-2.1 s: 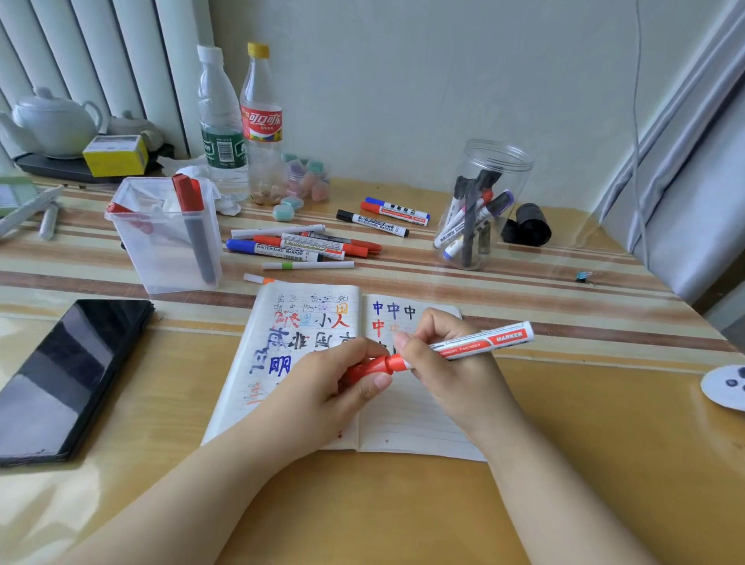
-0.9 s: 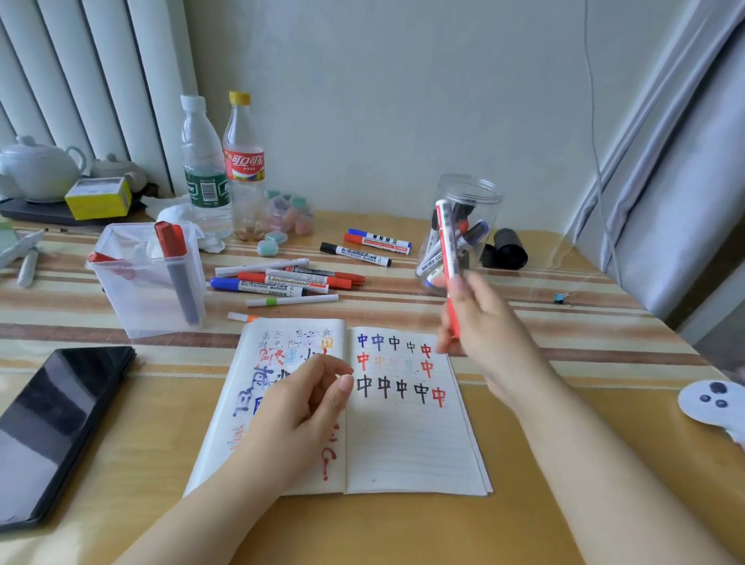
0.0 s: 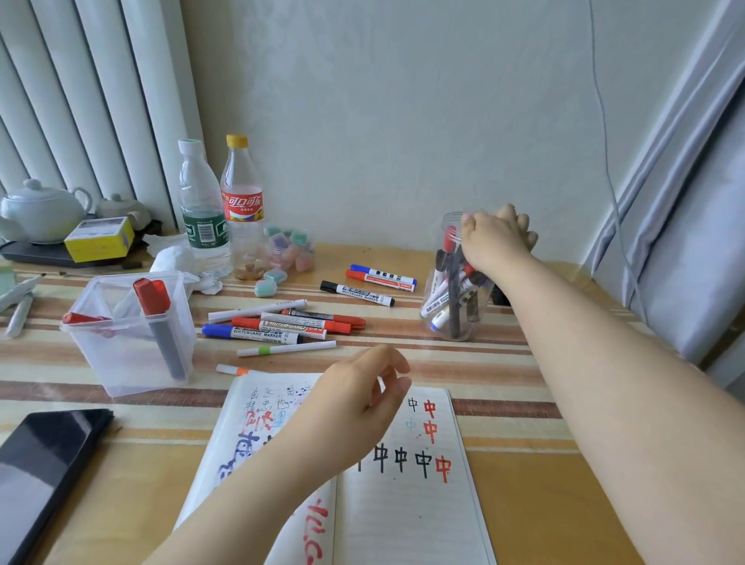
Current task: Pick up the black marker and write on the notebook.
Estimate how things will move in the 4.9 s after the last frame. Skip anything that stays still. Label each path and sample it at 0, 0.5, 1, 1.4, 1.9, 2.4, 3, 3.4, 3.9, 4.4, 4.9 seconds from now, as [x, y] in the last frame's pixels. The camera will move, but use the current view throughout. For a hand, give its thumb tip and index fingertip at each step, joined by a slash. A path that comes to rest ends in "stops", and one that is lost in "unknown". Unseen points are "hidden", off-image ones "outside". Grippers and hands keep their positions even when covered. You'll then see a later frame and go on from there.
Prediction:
black whiteboard marker: [357, 294] [357, 294] [355, 283] [393, 407] [354, 480] [422, 464] [437, 471] [429, 487] [428, 490] [434, 490] [442, 487]
black marker cap: [328, 287] [328, 287] [332, 276] [371, 402] [342, 482] [332, 506] [343, 550] [339, 559] [336, 560] stops
left hand: [407, 371]/[412, 368] [350, 360]/[356, 357] [345, 359]/[353, 352] [381, 398]/[368, 390] [349, 481]/[337, 503] [347, 518]/[343, 498] outside/[357, 549] outside/[360, 564] outside/[356, 562] outside/[355, 561] outside/[350, 564]
right hand: [474, 211]/[473, 222] [358, 295]/[353, 278] [353, 281]/[352, 274] [387, 407]/[378, 382] [345, 509]/[335, 446] [406, 414]/[385, 413] [379, 445]/[380, 477] [377, 469]/[403, 497] [377, 471]/[405, 502] [390, 477]/[417, 507] [393, 468]/[422, 499]

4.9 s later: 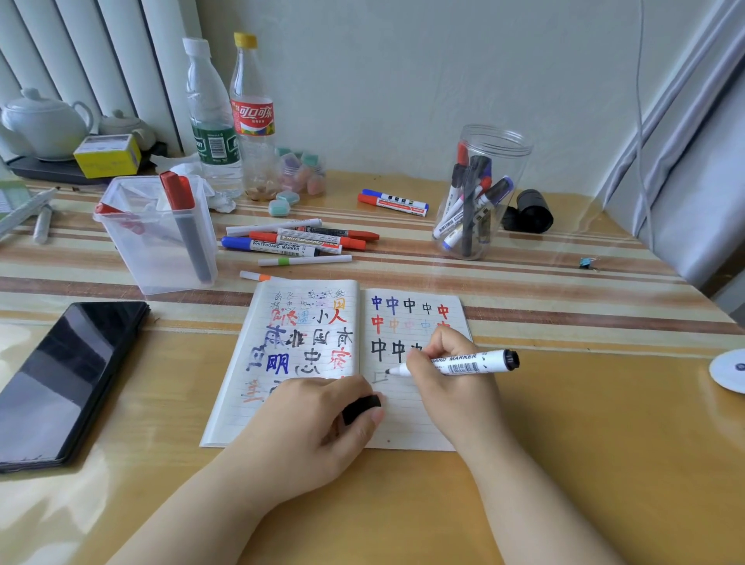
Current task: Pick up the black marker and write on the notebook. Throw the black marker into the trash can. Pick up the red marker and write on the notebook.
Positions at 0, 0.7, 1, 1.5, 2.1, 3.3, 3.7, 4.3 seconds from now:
black whiteboard marker: [455, 365] [446, 366] [465, 361] [461, 360] [432, 360] outside outside hidden
black marker cap: [362, 408] [359, 407] [351, 395] [346, 370] [367, 381] hidden hidden hidden
left hand: [381, 411]/[377, 414] [379, 407]/[374, 415] [375, 399]/[372, 400] [358, 377]/[369, 366] [381, 385]/[381, 384] outside outside [297, 277]/[306, 258]
right hand: [411, 350]/[438, 372] [407, 359]/[434, 374] [416, 338]/[446, 369] [418, 348]/[437, 370] [388, 356]/[416, 379] outside outside [310, 299]/[308, 317]

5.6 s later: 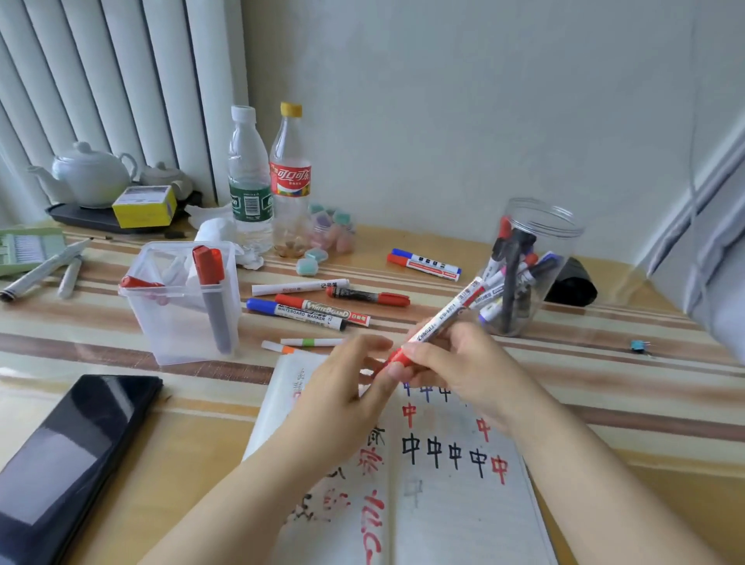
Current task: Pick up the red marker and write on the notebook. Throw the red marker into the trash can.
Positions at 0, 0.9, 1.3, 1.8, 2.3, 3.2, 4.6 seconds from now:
white marker with red cap: [436, 323] [413, 432] [470, 437] [535, 463] [531, 488] [522, 496] [408, 517]
red marker cap: [398, 360] [405, 432] [387, 412] [420, 494] [412, 560] outside outside
left hand: [407, 364]/[405, 343] [435, 443]/[412, 437] [410, 409]/[386, 421] [447, 518]/[422, 503] [408, 560]/[422, 554] outside outside
right hand: [398, 347]/[396, 354] [418, 448]/[406, 399] [451, 434]/[447, 385] [470, 466]/[471, 456] [460, 458]/[477, 490] [461, 469]/[496, 508] [328, 503]/[372, 559]

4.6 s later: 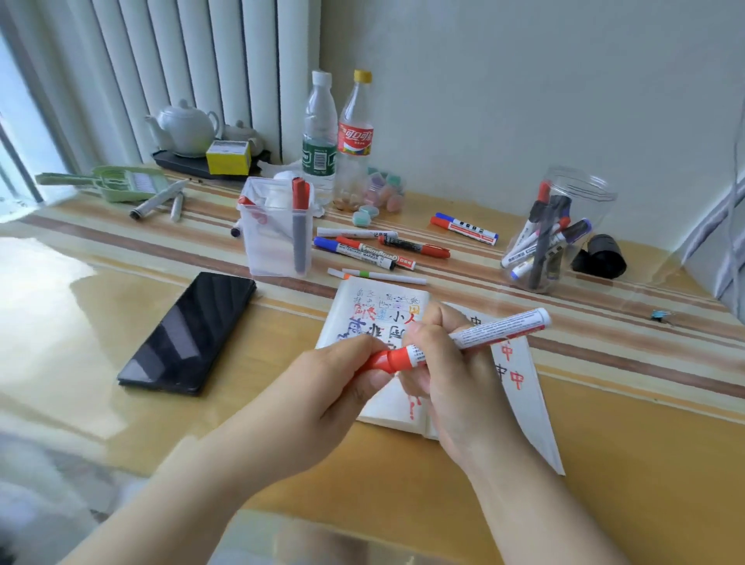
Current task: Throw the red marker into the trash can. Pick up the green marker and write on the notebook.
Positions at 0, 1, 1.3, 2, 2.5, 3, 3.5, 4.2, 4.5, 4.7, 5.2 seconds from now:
white marker with red cap: [460, 340] outside outside hidden hidden hidden hidden hidden hidden hidden hidden
thin white marker with green band: [385, 277] [385, 277] [385, 277] [385, 277] [385, 277] [378, 277] [464, 299] [479, 349] [485, 351] [471, 350] [510, 353]
red marker cap: [380, 362] outside outside hidden hidden hidden hidden hidden hidden hidden hidden
left hand: [393, 370]/[392, 374] outside outside outside [463, 293]/[465, 292] [412, 285]/[412, 292] [441, 291]/[430, 299] [479, 339]/[462, 355] [470, 335]/[449, 350] [473, 345]/[449, 356] [476, 324]/[436, 340]
right hand: [406, 332]/[435, 361] outside outside outside [461, 295]/[446, 294] [372, 272]/[369, 267] [458, 295]/[457, 294] [472, 343]/[462, 347] [475, 351]/[468, 352] [475, 352]/[472, 365] [482, 339]/[473, 315]

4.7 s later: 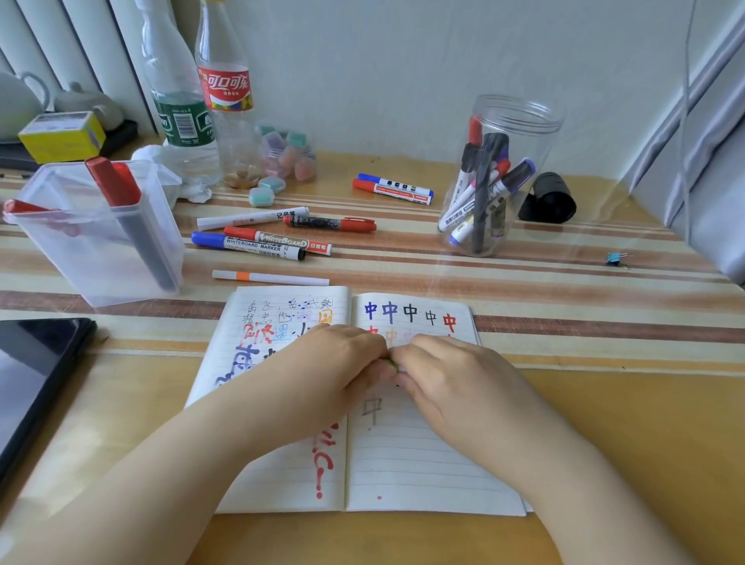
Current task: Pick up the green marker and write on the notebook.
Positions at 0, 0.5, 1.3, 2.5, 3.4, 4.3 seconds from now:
thin white marker with green band: [397, 366] [447, 362] [507, 391] [469, 403] [481, 398] [505, 394]
small white marker cap: hidden hidden [375, 424] [377, 470] [375, 471] [360, 382]
left hand: [395, 364]/[369, 378] [393, 338]/[349, 361] [391, 436]/[393, 441] [393, 474]/[391, 468] [392, 473]/[395, 472] [378, 388]/[371, 391]
right hand: [401, 368]/[403, 381] [405, 354]/[398, 312] [456, 335]/[433, 382] [405, 386]/[442, 417] [421, 385]/[457, 409] [454, 361]/[452, 393]

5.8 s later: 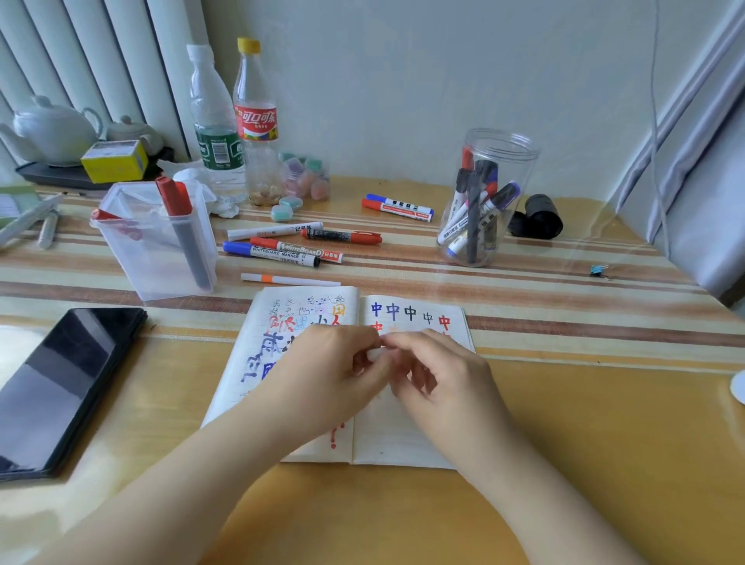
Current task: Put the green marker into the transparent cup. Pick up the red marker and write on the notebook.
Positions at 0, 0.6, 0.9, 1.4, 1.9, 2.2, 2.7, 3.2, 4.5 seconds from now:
thin white marker with green band: [390, 353] [427, 284] [561, 61] [493, 191] stops
red marker with dark barrel: [341, 235] [341, 235] [341, 235] [341, 235] [341, 235] [339, 235] [388, 239] [408, 332] [492, 360]
red marker cap: [365, 238] [365, 238] [365, 238] [365, 238] [365, 238] [367, 249] [371, 272] [396, 336] [376, 413]
left hand: [402, 356]/[361, 377] [401, 298]/[406, 304] [404, 272]/[413, 271] [404, 277]/[410, 270] [361, 282]/[368, 280] [343, 277]/[349, 274] [367, 266]/[365, 251] [408, 328]/[400, 329] [381, 410]/[388, 406]
right hand: [386, 363]/[377, 341] [439, 265]/[435, 280] [602, 26]/[580, 50] [539, 141]/[526, 156] [382, 231]/[374, 222] [352, 234]/[346, 226] [383, 242]/[376, 250] [415, 343]/[405, 322] [471, 323]/[446, 342]

